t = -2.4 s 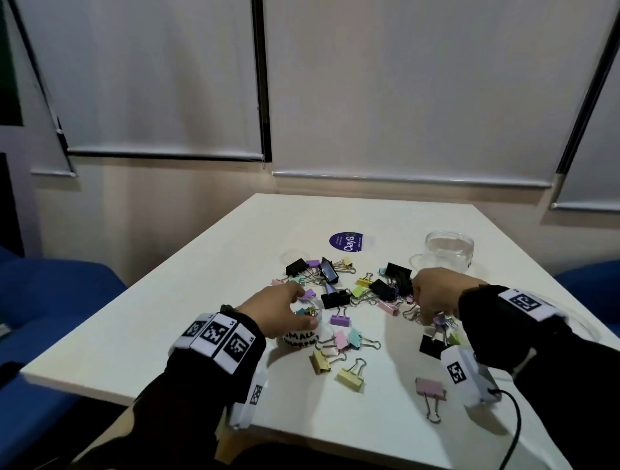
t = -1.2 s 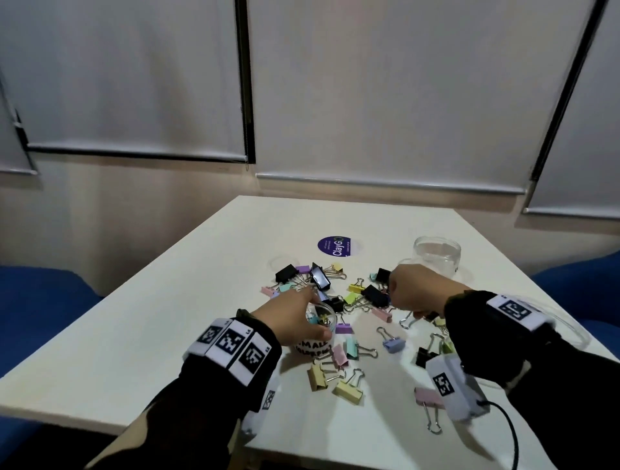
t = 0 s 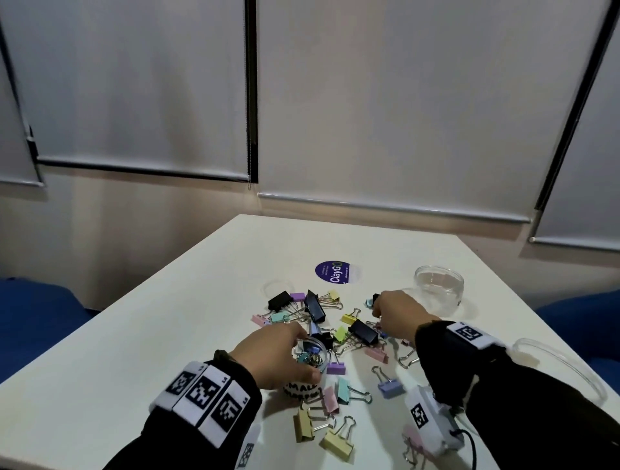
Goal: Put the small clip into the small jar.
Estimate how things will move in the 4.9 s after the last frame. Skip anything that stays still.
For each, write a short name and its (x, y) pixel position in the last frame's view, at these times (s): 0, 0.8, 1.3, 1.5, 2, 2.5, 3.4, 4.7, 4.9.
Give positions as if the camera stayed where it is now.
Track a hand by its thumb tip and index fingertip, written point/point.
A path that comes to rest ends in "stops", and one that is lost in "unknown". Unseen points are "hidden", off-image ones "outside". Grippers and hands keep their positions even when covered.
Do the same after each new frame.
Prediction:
small clear jar labeled SMALL: (305, 368) (307, 371) (307, 368) (308, 370) (309, 373) (314, 368) (319, 368) stops
left hand: (321, 372)/(309, 330) (322, 375)/(310, 331) (322, 376)/(312, 335) (324, 377)/(314, 337) (321, 378)/(307, 324) (325, 378)/(319, 335) (332, 376)/(323, 332) stops
right hand: (389, 320)/(378, 318) (393, 332)/(386, 332) (391, 333)/(389, 326) (380, 326)/(382, 315) (317, 338)/(313, 320) (423, 328)/(414, 332) (366, 331)/(363, 329) (396, 323)/(386, 310) (390, 314)/(382, 309)

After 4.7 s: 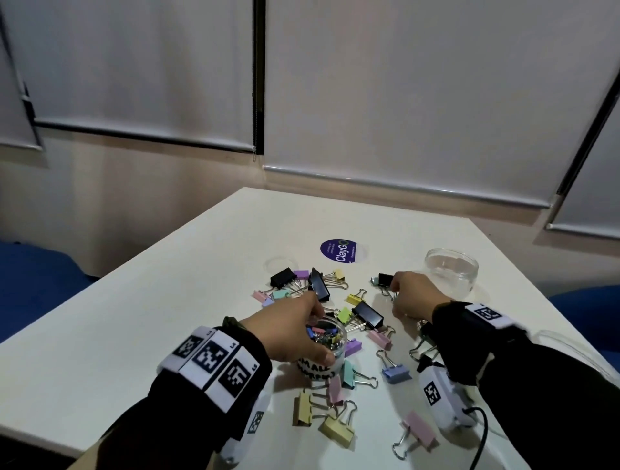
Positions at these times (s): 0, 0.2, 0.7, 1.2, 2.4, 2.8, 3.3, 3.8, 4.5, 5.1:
large black binder clip: hidden hidden hidden hidden hidden hidden (428, 330) (424, 323) (399, 314) (399, 314)
left hand: (335, 357)/(324, 313) (336, 358)/(324, 313) (336, 359)/(323, 314) (333, 359)/(321, 316) (329, 358)/(319, 318) (328, 355)/(336, 318) (329, 355)/(335, 319) (329, 357)/(337, 321) (337, 357)/(342, 318) (343, 359)/(332, 315)
right hand: (404, 306)/(393, 293) (398, 296)/(389, 292) (410, 281)/(401, 285) (399, 297)/(379, 280) (335, 317)/(328, 301) (410, 327)/(399, 323) (447, 319)/(432, 321) (443, 356)/(440, 341) (428, 340)/(422, 331) (346, 314)/(346, 308)

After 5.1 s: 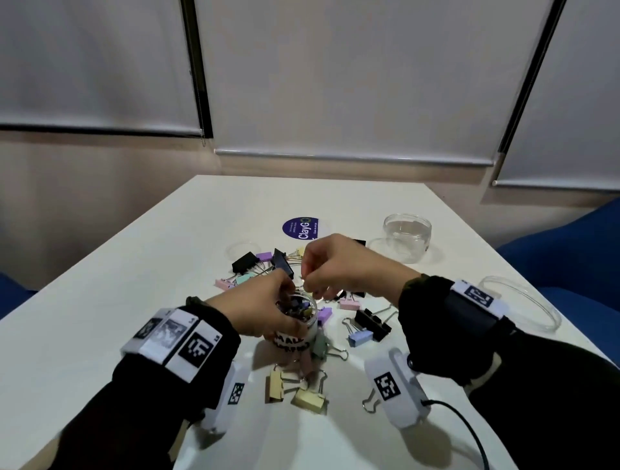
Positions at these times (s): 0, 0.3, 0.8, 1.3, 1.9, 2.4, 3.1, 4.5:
small clear jar labeled SMALL: (295, 322) (293, 314) (297, 305) (299, 303) stops
small yellow binder clip: hidden hidden (387, 289) (387, 289) (387, 289) (385, 288) (371, 269) hidden
left hand: (308, 330)/(294, 290) (309, 321)/(311, 281) (304, 318)/(318, 279) (307, 318)/(318, 281) stops
right hand: (307, 287)/(306, 281) (361, 247)/(360, 253) (372, 248)/(370, 251) (371, 260)/(365, 257) (380, 243)/(377, 248) (387, 278)/(400, 275) (374, 261)/(383, 264) (376, 273)/(370, 267)

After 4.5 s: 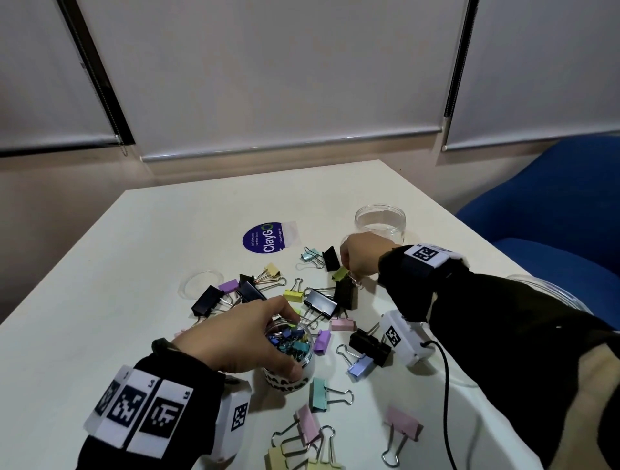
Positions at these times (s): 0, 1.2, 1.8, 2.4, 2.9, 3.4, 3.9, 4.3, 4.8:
small clear jar labeled SMALL: (290, 355) (289, 355) (303, 341) (404, 363) (392, 351) (361, 332) (304, 330) (294, 339) (280, 351)
left hand: (305, 372)/(302, 319) (300, 375)/(283, 319) (316, 350)/(309, 306) (421, 375)/(406, 320) (407, 368)/(396, 310) (376, 345)/(365, 296) (315, 340)/(307, 295) (306, 351)/(295, 298) (296, 361)/(277, 310)
right hand: (359, 279)/(351, 273) (294, 321)/(296, 312) (369, 264)/(364, 267) (430, 291)/(428, 293) (421, 267)/(411, 265) (422, 298)/(421, 287) (424, 298)/(419, 281) (372, 272)/(363, 254) (332, 268)/(338, 262)

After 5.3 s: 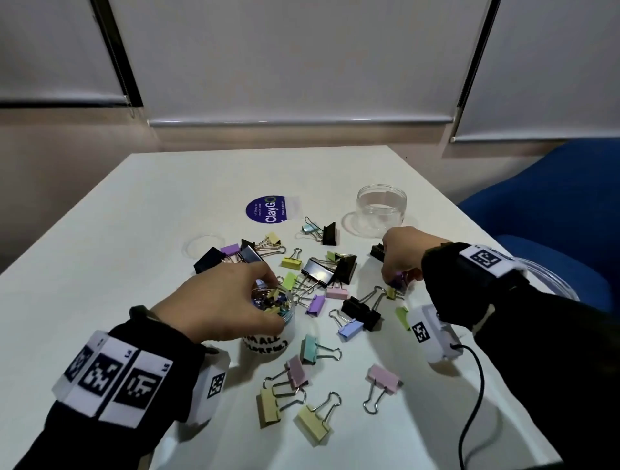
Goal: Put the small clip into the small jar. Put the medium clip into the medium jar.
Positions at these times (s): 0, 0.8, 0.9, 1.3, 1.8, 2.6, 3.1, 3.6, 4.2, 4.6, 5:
small clear jar labeled SMALL: (268, 318) (265, 320) (259, 312) (250, 309) (267, 313) (268, 317) (272, 318) (240, 263) (170, 252) stops
left hand: (283, 323)/(281, 285) (278, 331)/(275, 289) (269, 324)/(269, 283) (257, 320)/(260, 279) (275, 328)/(278, 283) (279, 337)/(275, 284) (281, 339)/(282, 292) (252, 275)/(242, 237) (184, 250)/(152, 230) (211, 249)/(183, 209) (253, 252)/(238, 227)
right hand: (393, 283)/(394, 273) (394, 302)/(384, 285) (398, 298)/(386, 287) (386, 255)/(386, 265) (397, 311)/(391, 291) (317, 262)/(319, 266) (281, 297)/(269, 290) (304, 277)/(311, 268) (309, 278)/(318, 272) (327, 244)/(331, 238) (393, 212)/(387, 210)

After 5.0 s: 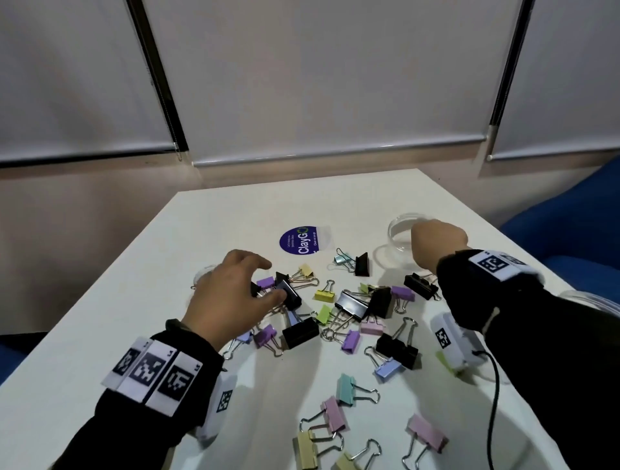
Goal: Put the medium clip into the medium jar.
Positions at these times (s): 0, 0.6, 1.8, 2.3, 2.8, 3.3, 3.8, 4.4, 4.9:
medium clear jar labeled MEDIUM: (409, 238) (342, 289) (257, 376) (239, 372) (241, 366) (243, 373) (243, 366) (245, 365) (249, 365)
medium purple binder clip: (264, 336) (264, 336) (264, 336) (267, 329) (269, 322) (226, 365) (216, 364) stops
left hand: (287, 289)/(273, 264) (335, 308)/(302, 241) (253, 411)/(263, 310) (235, 407)/(247, 314) (239, 396)/(246, 309) (238, 397)/(234, 336) (239, 400)/(240, 314) (262, 382)/(232, 376) (258, 399)/(252, 306)
right hand: (427, 242)/(421, 240) (316, 272)/(321, 275) (314, 305)/(298, 305) (264, 333)/(258, 335) (272, 324)/(267, 320) (235, 355)/(217, 340) (302, 300)/(288, 305) (312, 304)/(301, 311) (342, 374)/(328, 371)

